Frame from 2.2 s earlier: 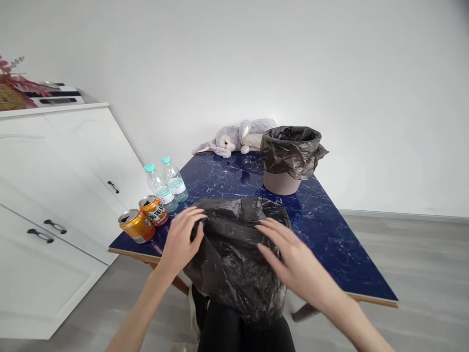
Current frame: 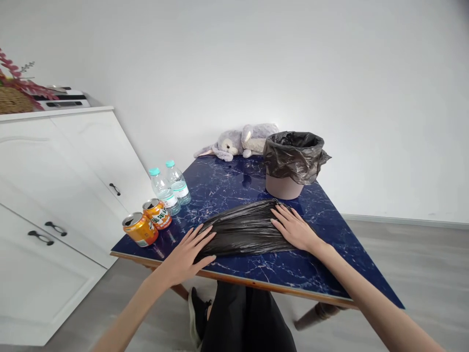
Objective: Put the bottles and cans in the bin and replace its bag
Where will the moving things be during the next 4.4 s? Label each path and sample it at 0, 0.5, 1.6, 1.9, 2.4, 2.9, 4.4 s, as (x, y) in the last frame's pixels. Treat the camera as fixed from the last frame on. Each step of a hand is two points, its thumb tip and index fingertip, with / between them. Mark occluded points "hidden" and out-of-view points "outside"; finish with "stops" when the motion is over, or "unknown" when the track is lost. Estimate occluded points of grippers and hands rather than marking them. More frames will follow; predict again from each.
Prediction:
spare black trash bag: (245, 229) (261, 250) (267, 232) (270, 240) (268, 237) (263, 237) (308, 220)
left hand: (211, 259)/(217, 234) (225, 291)/(236, 294) (247, 255)/(250, 237) (247, 253)/(249, 253) (268, 257)/(273, 236) (261, 256)/(269, 235) (238, 244)/(240, 226)
right hand: (273, 222)/(270, 210) (238, 303)/(219, 263) (263, 258)/(265, 233) (274, 265)/(264, 250) (273, 231)/(272, 235) (252, 242)/(252, 225) (281, 242)/(279, 224)

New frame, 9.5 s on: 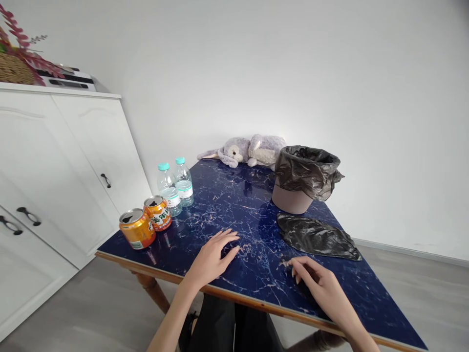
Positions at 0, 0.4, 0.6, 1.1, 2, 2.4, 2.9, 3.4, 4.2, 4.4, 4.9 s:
mauve plastic bin: (295, 192) (295, 192) (295, 192) (295, 192) (264, 202) (258, 223) stops
black bin liner: (307, 173) (307, 173) (307, 173) (307, 173) (269, 181) (266, 201) (271, 202) stops
clear water bottle with teal cap: (185, 184) (185, 184) (185, 184) (185, 184) (185, 184) (185, 184) (185, 184) (186, 184) (288, 122) (273, 172) hidden
left hand: (239, 249)/(243, 239) (238, 248)/(242, 240) (238, 249)/(242, 240) (238, 249)/(242, 240) (235, 245)/(236, 230) (223, 234)/(217, 214) (204, 226)/(209, 216) (188, 159)/(181, 154) (287, 86)/(291, 14) (286, 155)/(291, 133) (203, 152)/(198, 148)
right hand: (293, 263)/(291, 270) (289, 266)/(287, 275) (291, 260)/(289, 268) (314, 187)/(321, 161) (289, 186)/(288, 177) (289, 222)/(280, 198) (306, 257)/(303, 260) (299, 265)/(291, 266) stops

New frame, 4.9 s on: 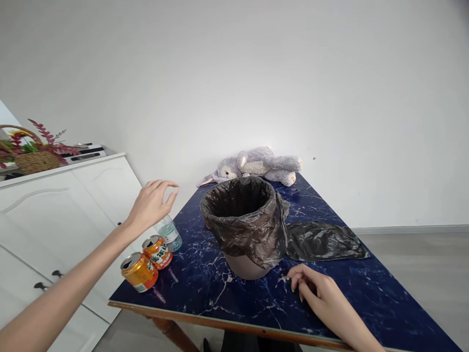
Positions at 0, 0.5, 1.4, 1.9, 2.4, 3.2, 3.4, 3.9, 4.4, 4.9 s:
clear water bottle with teal cap: (169, 233) (171, 222) (243, 212) stops
orange soda can: (158, 252) (158, 252) (158, 252) (167, 244) (166, 186) (233, 201) stops
orange soda can: (140, 272) (140, 272) (140, 272) (140, 272) (140, 272) (140, 272) (140, 272) (146, 274) (153, 218) (216, 201)
left hand: (179, 193)/(178, 189) (165, 202)/(167, 196) (181, 206)/(179, 197) (169, 242)/(165, 225) (186, 199)/(141, 167) (168, 226)/(155, 204) (159, 251)/(147, 232) (153, 262)/(149, 263) (158, 209)/(150, 207) (221, 187)/(209, 161)

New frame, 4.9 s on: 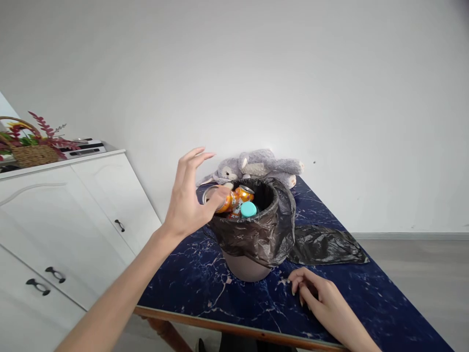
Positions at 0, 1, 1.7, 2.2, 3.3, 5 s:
black bin liner: (248, 227) (246, 227) (247, 192) (248, 204) (238, 200) (243, 202)
orange soda can: (222, 200) (221, 212) (221, 212) hidden hidden hidden
left hand: (227, 186)/(216, 160) (204, 203)/(201, 206) (162, 184)/(150, 179) (172, 222)/(198, 219) (217, 167)/(215, 166) (237, 202)/(220, 182)
right hand: (296, 285)/(290, 286) (277, 192)/(282, 183) (333, 142)/(327, 139) (306, 227)/(298, 222) (226, 166)/(237, 177) (203, 163)/(213, 191)

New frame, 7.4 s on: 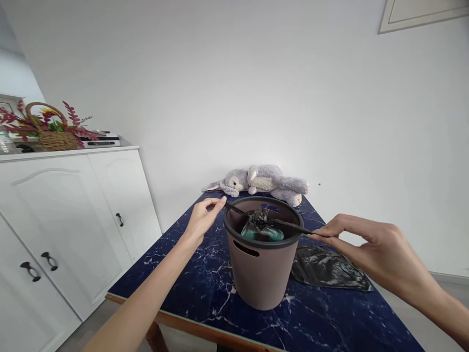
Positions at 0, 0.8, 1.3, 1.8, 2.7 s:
black bin liner: (262, 226) (260, 225) (307, 205) (345, 188) (314, 215)
left hand: (229, 197)/(227, 204) (205, 227)/(209, 236) (206, 244)/(207, 254) (208, 245)/(209, 255) (211, 246)/(210, 255)
right hand: (320, 237)/(321, 242) (261, 214)/(257, 220) unknown

